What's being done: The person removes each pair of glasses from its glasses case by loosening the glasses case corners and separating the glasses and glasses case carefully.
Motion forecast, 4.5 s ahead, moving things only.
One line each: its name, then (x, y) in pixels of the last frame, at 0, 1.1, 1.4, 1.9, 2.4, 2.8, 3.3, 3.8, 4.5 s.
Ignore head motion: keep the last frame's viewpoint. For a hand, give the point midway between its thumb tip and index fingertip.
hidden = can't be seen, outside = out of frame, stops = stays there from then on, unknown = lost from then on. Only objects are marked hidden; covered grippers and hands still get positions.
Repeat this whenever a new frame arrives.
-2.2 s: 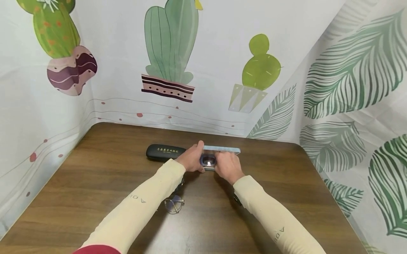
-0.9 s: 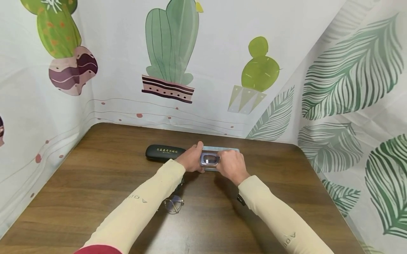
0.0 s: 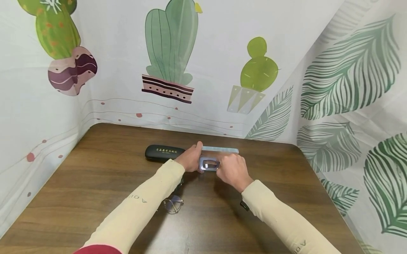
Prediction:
purple-framed sunglasses: (216, 165) (215, 178) (214, 184) (214, 190) (214, 195) (213, 198) (213, 200) stops
right hand: (225, 167) (225, 181) (224, 185) (225, 191) (224, 196) (223, 199) (220, 200) (220, 203) (223, 176)

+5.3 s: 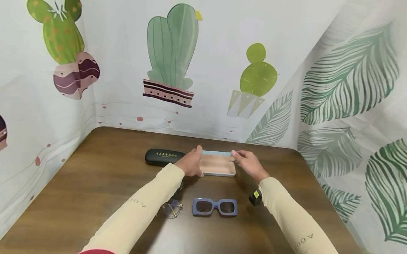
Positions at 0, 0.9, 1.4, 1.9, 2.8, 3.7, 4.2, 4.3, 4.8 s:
right hand: (235, 151) (233, 154) (232, 156) (232, 158) (231, 161) (231, 164) stops

